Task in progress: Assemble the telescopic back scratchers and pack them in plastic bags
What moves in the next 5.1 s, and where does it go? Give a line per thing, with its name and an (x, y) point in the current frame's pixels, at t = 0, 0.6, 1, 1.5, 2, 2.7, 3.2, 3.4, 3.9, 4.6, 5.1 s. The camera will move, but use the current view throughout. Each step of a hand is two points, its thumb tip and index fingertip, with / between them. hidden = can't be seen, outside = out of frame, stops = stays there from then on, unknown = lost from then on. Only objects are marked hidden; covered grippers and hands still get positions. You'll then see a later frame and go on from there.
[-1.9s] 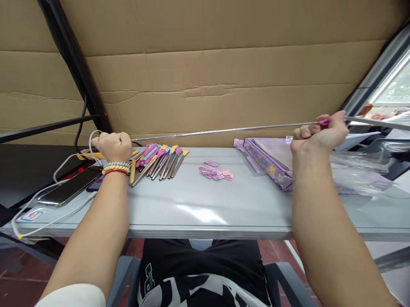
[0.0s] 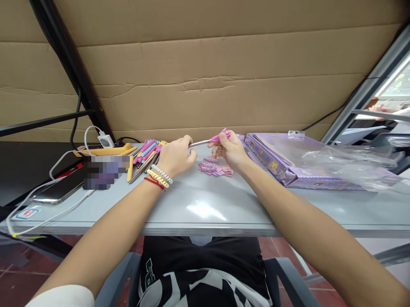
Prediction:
telescopic back scratcher with pink claw: (205, 142) (211, 149) (216, 148) (216, 149) (231, 137) (230, 139) (233, 141) (234, 142) (215, 142) (207, 154) (208, 158)
pink handle sleeve: hidden hidden hidden hidden (176, 137) (180, 143) (182, 150) (184, 153) (172, 147) (179, 152) (189, 156)
left hand: (190, 150)/(190, 146) (189, 143)/(186, 145) (152, 145)/(144, 150) (148, 148)/(143, 151) (167, 140)/(168, 143) (177, 144)/(175, 149) (190, 153)/(172, 162) (191, 155)/(172, 161) (181, 148)/(164, 159) (186, 154)/(171, 159) (195, 159)/(179, 163)
right hand: (219, 130)/(219, 138) (210, 140)/(210, 148) (203, 144)/(207, 152) (202, 147)/(206, 154) (223, 128)/(220, 137) (230, 132)/(220, 136) (235, 132)/(228, 138) (234, 130)/(227, 141) (209, 143)/(206, 152) (206, 155)/(215, 162) (199, 162)/(208, 165)

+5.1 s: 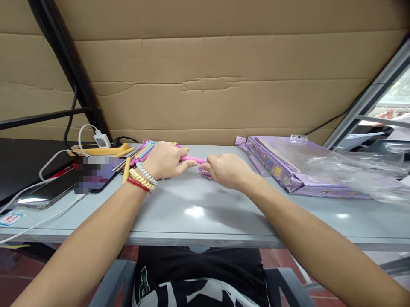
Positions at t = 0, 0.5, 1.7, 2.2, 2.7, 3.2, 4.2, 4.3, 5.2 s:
telescopic back scratcher with pink claw: (210, 162) (210, 157) (210, 157) (207, 158) (202, 156) (201, 155) (215, 124) (215, 123) (207, 134)
pink handle sleeve: (190, 159) (180, 154) (190, 156) (186, 156) hidden hidden (110, 128) (110, 127) (116, 133)
left hand: (196, 162)/(179, 166) (187, 156)/(169, 161) (195, 159)/(178, 164) (193, 158)/(177, 162) (196, 159)/(198, 157) (198, 156)/(198, 156) (129, 127)/(134, 130) (128, 127)/(133, 130) (133, 136)/(128, 134)
right hand: (201, 166)/(210, 168) (213, 158)/(219, 166) (210, 158)/(219, 164) (210, 160)/(211, 157) (209, 158)/(211, 151) (207, 157)/(212, 158) (344, 96)/(320, 123) (348, 96)/(321, 123) (310, 121)/(305, 126)

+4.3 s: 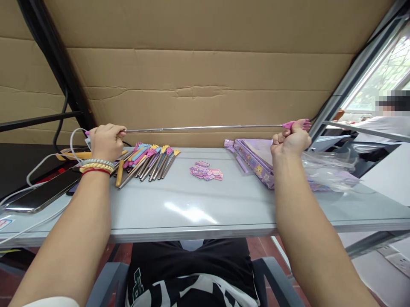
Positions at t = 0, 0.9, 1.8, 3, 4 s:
telescopic back scratcher with pink claw: (204, 128) (197, 137) (191, 154) (204, 133) (198, 137)
pink handle sleeve: (104, 132) (110, 137) hidden (112, 136) (107, 141)
left hand: (122, 132)/(127, 134) (127, 140)/(121, 138) (188, 156)/(188, 157) (128, 136)/(131, 136) (127, 143)/(131, 141)
right hand: (309, 106)/(291, 127) (284, 126)/(280, 130) (200, 152)/(202, 144) (293, 131)/(288, 130) (293, 134)/(285, 132)

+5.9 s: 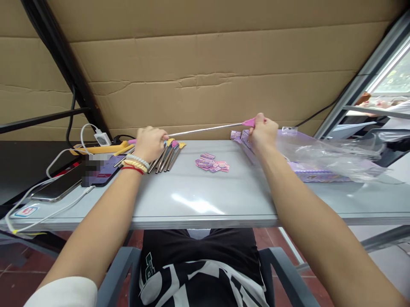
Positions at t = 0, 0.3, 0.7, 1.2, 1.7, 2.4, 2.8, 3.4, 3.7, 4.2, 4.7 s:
telescopic back scratcher with pink claw: (204, 130) (206, 123) (199, 126) (205, 129) (206, 132) (190, 144) (192, 150) (189, 149) (191, 154) (202, 157) (197, 155)
pink handle sleeve: (146, 140) (115, 131) (111, 135) (114, 136) (114, 136) hidden hidden hidden hidden (189, 174) (184, 173)
left hand: (164, 138)/(166, 141) (136, 128)/(138, 131) (129, 133)/(130, 135) (134, 138)/(135, 138) (139, 138)/(138, 142) (193, 143)/(184, 157) (194, 153)/(193, 152) (193, 151)/(187, 157) (191, 155)/(189, 162) (202, 166)/(204, 163) (199, 159)/(191, 164)

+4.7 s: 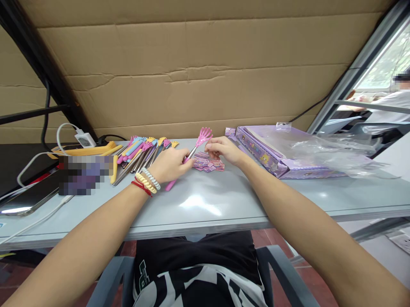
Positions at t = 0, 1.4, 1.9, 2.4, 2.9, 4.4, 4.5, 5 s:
telescopic back scratcher with pink claw: (191, 154) (186, 156) (181, 154) (182, 154) (175, 140) (187, 142) (190, 144) (208, 135)
pink handle sleeve: (177, 175) (171, 175) (167, 173) (168, 173) (172, 163) (190, 164) (198, 160) (211, 158)
narrow clear plastic bag: hidden hidden hidden hidden (216, 116) (178, 138) (169, 136) (170, 131)
left hand: (193, 159)/(184, 165) (191, 161)/(180, 166) (185, 159)/(177, 163) (185, 159)/(177, 163) (183, 142)/(174, 151) (190, 133)/(187, 147) (180, 129)/(178, 139) (169, 131)/(151, 122)
right hand: (204, 147)/(208, 153) (272, 130)/(282, 128) unknown

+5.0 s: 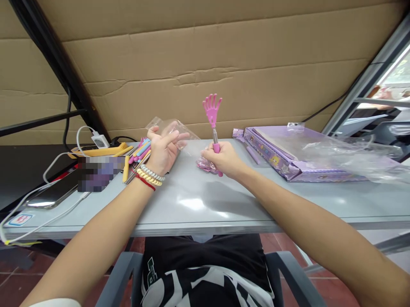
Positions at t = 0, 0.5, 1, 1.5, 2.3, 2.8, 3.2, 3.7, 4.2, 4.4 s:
telescopic back scratcher with pink claw: (215, 136) (234, 128) (218, 134) (214, 139) (208, 143) (206, 142) (198, 145) (189, 144) (174, 142) (174, 142)
pink handle sleeve: (218, 159) (227, 147) (220, 150) hidden hidden hidden (214, 154) (202, 156) (190, 155) (189, 155)
narrow clear plastic bag: (178, 133) (190, 129) (184, 135) (170, 131) (170, 130) (173, 130) (174, 131) (172, 131) (158, 130) (158, 129)
left hand: (177, 132)/(160, 124) (165, 126)/(162, 133) (188, 134)/(183, 143) (173, 127)/(168, 136) (170, 125)/(166, 133) (178, 128)/(174, 137) (188, 132)/(183, 137) (190, 133)/(189, 140) (170, 124)/(168, 132) (171, 124)/(169, 132)
right hand: (202, 157)/(217, 158) (209, 145)/(228, 148) (202, 147)/(219, 154) (216, 144)/(223, 150) (214, 145)/(217, 152) (212, 146)/(214, 152) (202, 153)/(209, 159) (198, 162)/(200, 163) (201, 171)/(200, 157) (200, 173)/(197, 162)

